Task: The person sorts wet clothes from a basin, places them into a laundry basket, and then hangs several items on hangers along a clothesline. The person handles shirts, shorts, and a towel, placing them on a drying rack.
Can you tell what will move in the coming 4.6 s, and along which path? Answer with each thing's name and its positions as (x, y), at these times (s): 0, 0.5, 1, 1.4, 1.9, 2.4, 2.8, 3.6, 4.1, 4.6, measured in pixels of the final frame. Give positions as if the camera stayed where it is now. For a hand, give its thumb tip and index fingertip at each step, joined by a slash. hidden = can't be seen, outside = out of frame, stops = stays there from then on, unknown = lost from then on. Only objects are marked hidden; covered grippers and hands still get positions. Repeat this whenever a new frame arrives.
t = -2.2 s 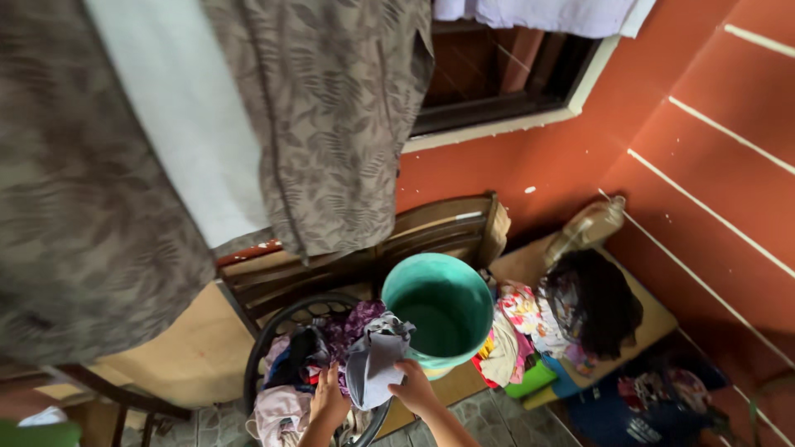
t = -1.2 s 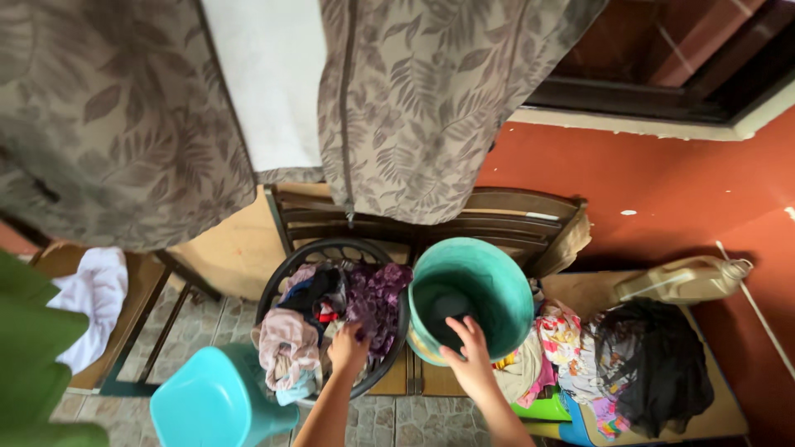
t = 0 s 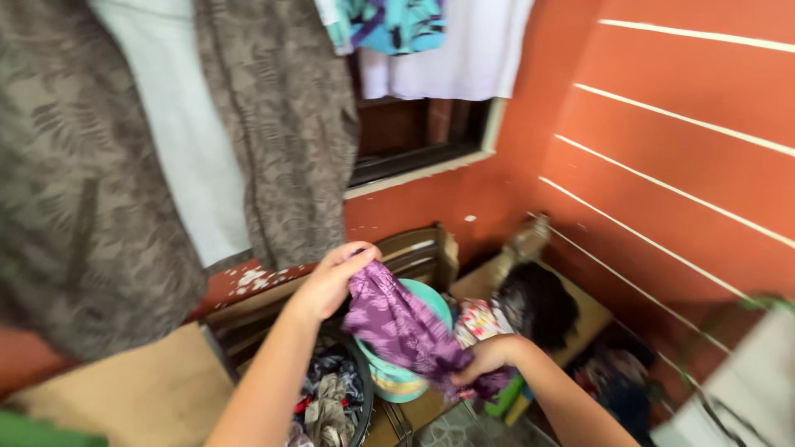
purple floral shorts: (410, 333) (498, 420) outside outside outside hidden hidden hidden hidden hidden
left hand: (370, 253)/(377, 259) (420, 349)/(409, 337) (557, 329)/(564, 334) outside/(709, 444) outside unknown
right hand: (449, 378)/(457, 383) (577, 439)/(589, 428) outside outside unknown

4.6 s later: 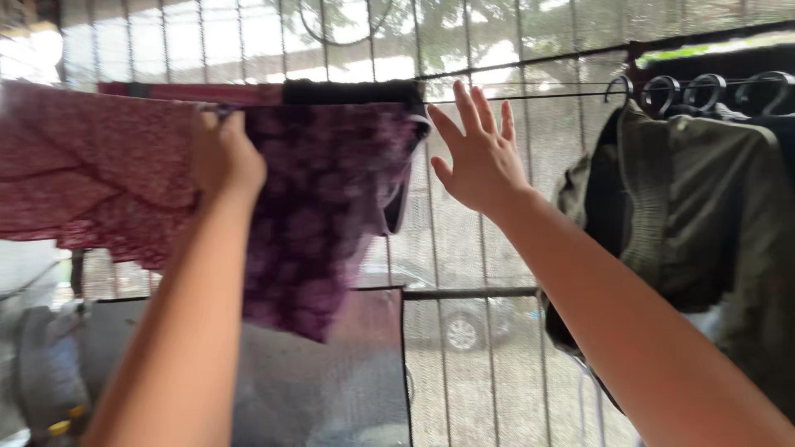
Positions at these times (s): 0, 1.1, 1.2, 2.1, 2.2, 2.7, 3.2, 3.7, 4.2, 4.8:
purple floral shorts: (323, 205) hidden hidden hidden hidden hidden hidden hidden (28, 311) (28, 311)
teal polo shirt on hanger: hidden outside outside outside outside outside outside (715, 316) (703, 342) (719, 344)
olive green shorts on hanger: (671, 230) (776, 300) (768, 292) (751, 298) (710, 286) (416, 316) stops
left hand: (239, 130)/(241, 110) (606, 263)/(622, 247) (618, 258)/(644, 237) outside outside/(777, 275) (759, 326)/outside (749, 358)/outside (516, 311)/(531, 277) (552, 316)/(587, 250) (533, 343)/(554, 269)
right hand: (437, 159)/(436, 109) (765, 150)/(767, 135) (760, 152)/(758, 133) outside outside outside/(781, 97) outside (771, 145)/(763, 101) (658, 135)/(668, 122) (726, 117)/(766, 113)

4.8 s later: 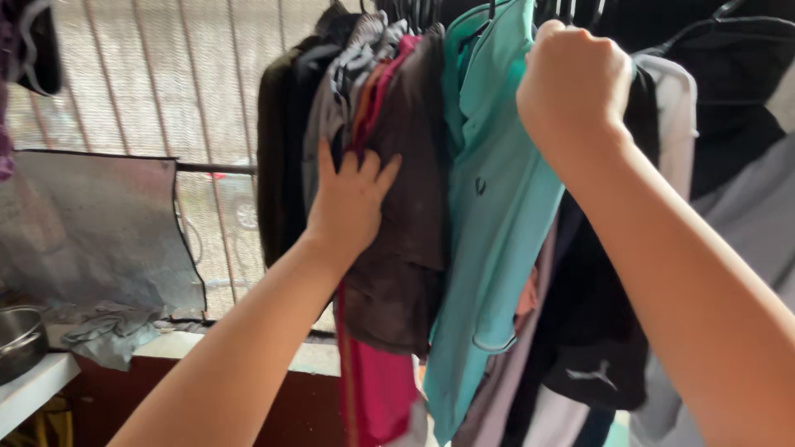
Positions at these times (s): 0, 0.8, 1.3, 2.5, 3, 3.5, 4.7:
teal polo shirt on hanger: (491, 223) (777, 398) (500, 405) (439, 439) (408, 418) (424, 440) outside
white T-shirt on hanger: (674, 143) (674, 143) (674, 143) (585, 227) (599, 312) (616, 414) outside
left hand: (371, 201)/(396, 154) (575, 181)/(572, 109) (501, 235)/(488, 233) (414, 315)/(444, 268) (401, 287)/(402, 262) (402, 339)/(407, 314) outside
right hand: (533, 57)/(559, 59) outside (762, 197)/(751, 164) (591, 102)/(594, 90) unknown

